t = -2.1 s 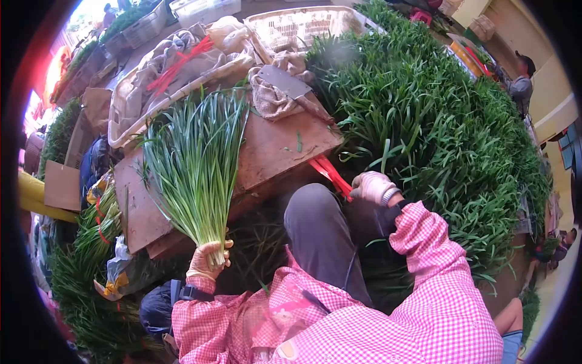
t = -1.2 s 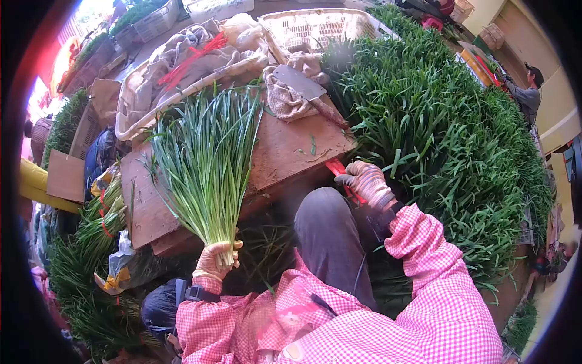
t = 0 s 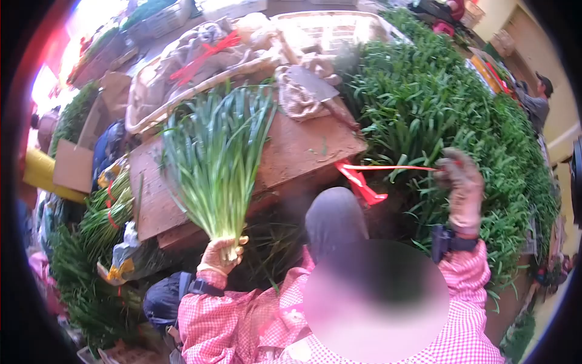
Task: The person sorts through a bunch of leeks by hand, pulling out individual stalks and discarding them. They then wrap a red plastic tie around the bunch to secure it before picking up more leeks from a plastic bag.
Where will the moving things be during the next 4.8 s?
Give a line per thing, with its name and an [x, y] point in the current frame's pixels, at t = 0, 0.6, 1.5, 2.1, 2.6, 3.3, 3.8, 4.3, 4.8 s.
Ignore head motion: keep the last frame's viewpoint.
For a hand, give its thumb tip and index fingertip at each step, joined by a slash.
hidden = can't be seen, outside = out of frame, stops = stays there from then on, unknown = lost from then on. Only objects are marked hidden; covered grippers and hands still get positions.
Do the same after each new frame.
bunch of blue-green leeks: [219, 164] [150, 142] [191, 156] [196, 156] [194, 160] [192, 161] [196, 162] [195, 164] [189, 161]
red plastic tie: [389, 167] [247, 194] [204, 180] [203, 195] [203, 195] [165, 211] stops
left hand: [228, 239]/[241, 228] [131, 201]/[161, 179] [214, 218]/[223, 211] [209, 218]/[222, 210] [215, 218]/[227, 210] [215, 218]/[227, 213] [193, 203]/[192, 213] [198, 200]/[189, 205] [192, 203]/[161, 191]
right hand: [450, 162]/[448, 151] [309, 176]/[299, 163] [250, 162]/[242, 156] [249, 165]/[242, 159] [252, 174]/[246, 164] [214, 193]/[217, 195] [217, 186]/[223, 187] [216, 190]/[223, 183] [221, 174]/[225, 175]

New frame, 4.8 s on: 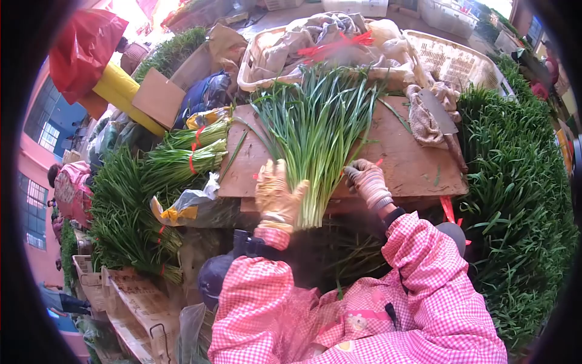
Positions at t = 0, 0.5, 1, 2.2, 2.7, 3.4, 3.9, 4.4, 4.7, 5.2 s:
bunch of blue-green leeks: [316, 141] [311, 128] [315, 133] [260, 176] stops
left hand: [308, 184]/[278, 159] [336, 196]/[303, 156] [334, 192]/[299, 157] [255, 357]/[244, 350] [228, 337]/[222, 330] [257, 359]/[252, 348] [273, 299]/[276, 303] [268, 293]/[269, 295] [240, 329]/[243, 330] [249, 344]/[235, 341]
right hand: [344, 167]/[346, 169] [331, 117]/[341, 113] [377, 129]/[364, 128] [265, 235]/[261, 233] [266, 231]/[261, 229] [274, 232]/[268, 226] [266, 231]/[262, 226] [273, 227]/[269, 222] [258, 227]/[254, 222] [207, 311]/[204, 304]

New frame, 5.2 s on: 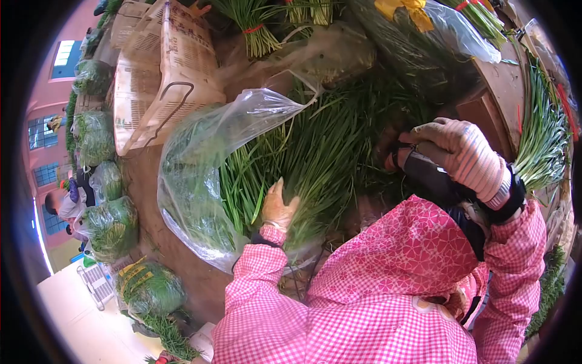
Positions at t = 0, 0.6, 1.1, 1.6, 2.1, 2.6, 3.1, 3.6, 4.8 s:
left hand: [298, 198]/[282, 178] [312, 227]/[280, 198] [313, 236]/[284, 210] [315, 237]/[286, 212] [304, 234]/[284, 206] [306, 239]/[282, 211] [308, 239]/[280, 217] [289, 233]/[280, 217] [318, 234]/[316, 226]
right hand: [418, 161]/[417, 143] [414, 159]/[414, 137] [422, 152]/[421, 135] [420, 153]/[420, 136] [429, 151]/[426, 131] [420, 159]/[417, 145] [425, 157]/[420, 145] [419, 160]/[412, 150] [310, 219]/[309, 219]

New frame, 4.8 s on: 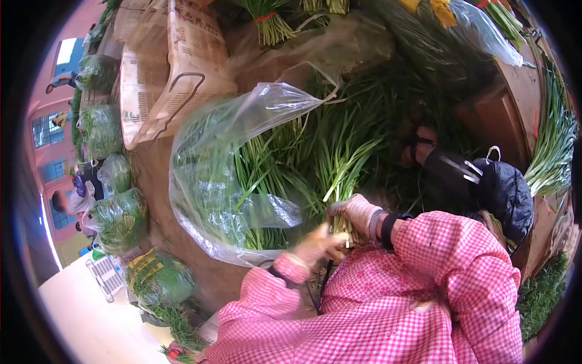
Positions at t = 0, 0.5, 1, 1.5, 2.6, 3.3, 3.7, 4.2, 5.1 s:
bunch of bright green leeks: [344, 168] [347, 171] [352, 161] [345, 168] [352, 170] [472, 130] hidden hidden [534, 263]
left hand: [339, 231]/[335, 222] [309, 205]/[317, 207] [346, 188]/[341, 179] [349, 232]/[345, 231] [347, 210]/[315, 178] [326, 206]/[311, 178] [322, 213]/[306, 186] unknown
right hand: [330, 216]/[329, 216] [341, 207]/[345, 212] [341, 208]/[342, 210] [340, 211]/[343, 216] [362, 220]/[352, 218] [542, 241]/[527, 207] unknown

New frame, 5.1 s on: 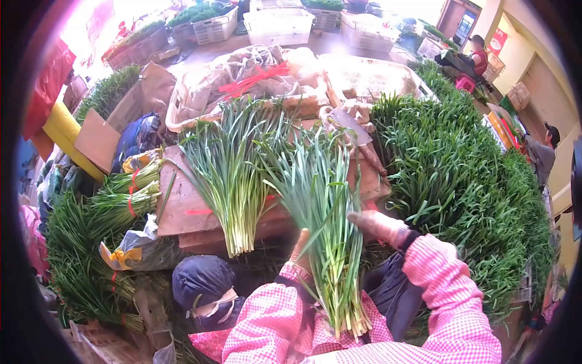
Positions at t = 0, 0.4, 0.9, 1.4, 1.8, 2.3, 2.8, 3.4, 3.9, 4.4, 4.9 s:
bunch of bright green leeks: [326, 223] [351, 155] [370, 90] [372, 101] [378, 103] [334, 126] [243, 309] [146, 345] [150, 345] [142, 344] [158, 328]
left hand: [303, 229]/[329, 225] [361, 184]/[357, 156] [371, 100]/[369, 76] [383, 77]/[384, 61] [385, 88]/[389, 70] [389, 114]/[379, 78] [179, 316]/[154, 257] unknown
right hand: [348, 213]/[346, 224] [379, 136]/[347, 124] [386, 48]/[369, 33] [364, 44]/[351, 21] [352, 24]/[338, 1] [346, 24]/outside [276, 231]/[201, 123] [214, 347]/[179, 307] [251, 324]/[255, 309] [224, 342]/[191, 323] [273, 295]/[272, 280]

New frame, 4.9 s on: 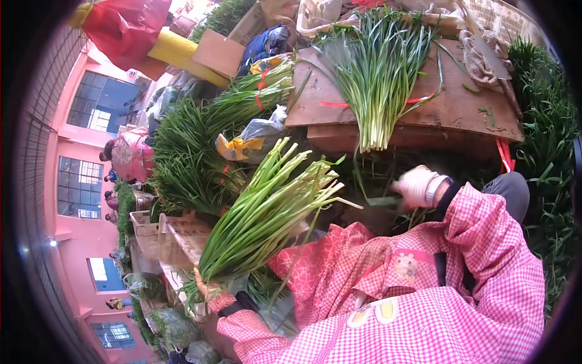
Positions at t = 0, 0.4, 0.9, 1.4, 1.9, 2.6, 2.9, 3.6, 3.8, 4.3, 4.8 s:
bunch of bright green leeks: [255, 217] [257, 217] [270, 213] [274, 213] [274, 211] [271, 210] [274, 204] [279, 206] stops
single long leek leaf: hidden hidden hidden hidden hidden hidden [289, 275] [284, 299] [373, 256] [317, 285] [317, 285]
left hand: [194, 268]/[199, 260] [201, 270]/[208, 261] [209, 265]/[217, 255] [218, 265]/[225, 256] [219, 268]/[228, 257] stops
right hand: [391, 202]/[395, 185] [300, 202]/[305, 194] [369, 181]/[369, 148] [379, 160]/[373, 157] [354, 199]/[348, 199] [350, 236]/[334, 227] [342, 239]/[323, 230] [364, 261]/[346, 261] [409, 227]/[406, 219] [374, 212]/[352, 194] [329, 222]/[321, 217]

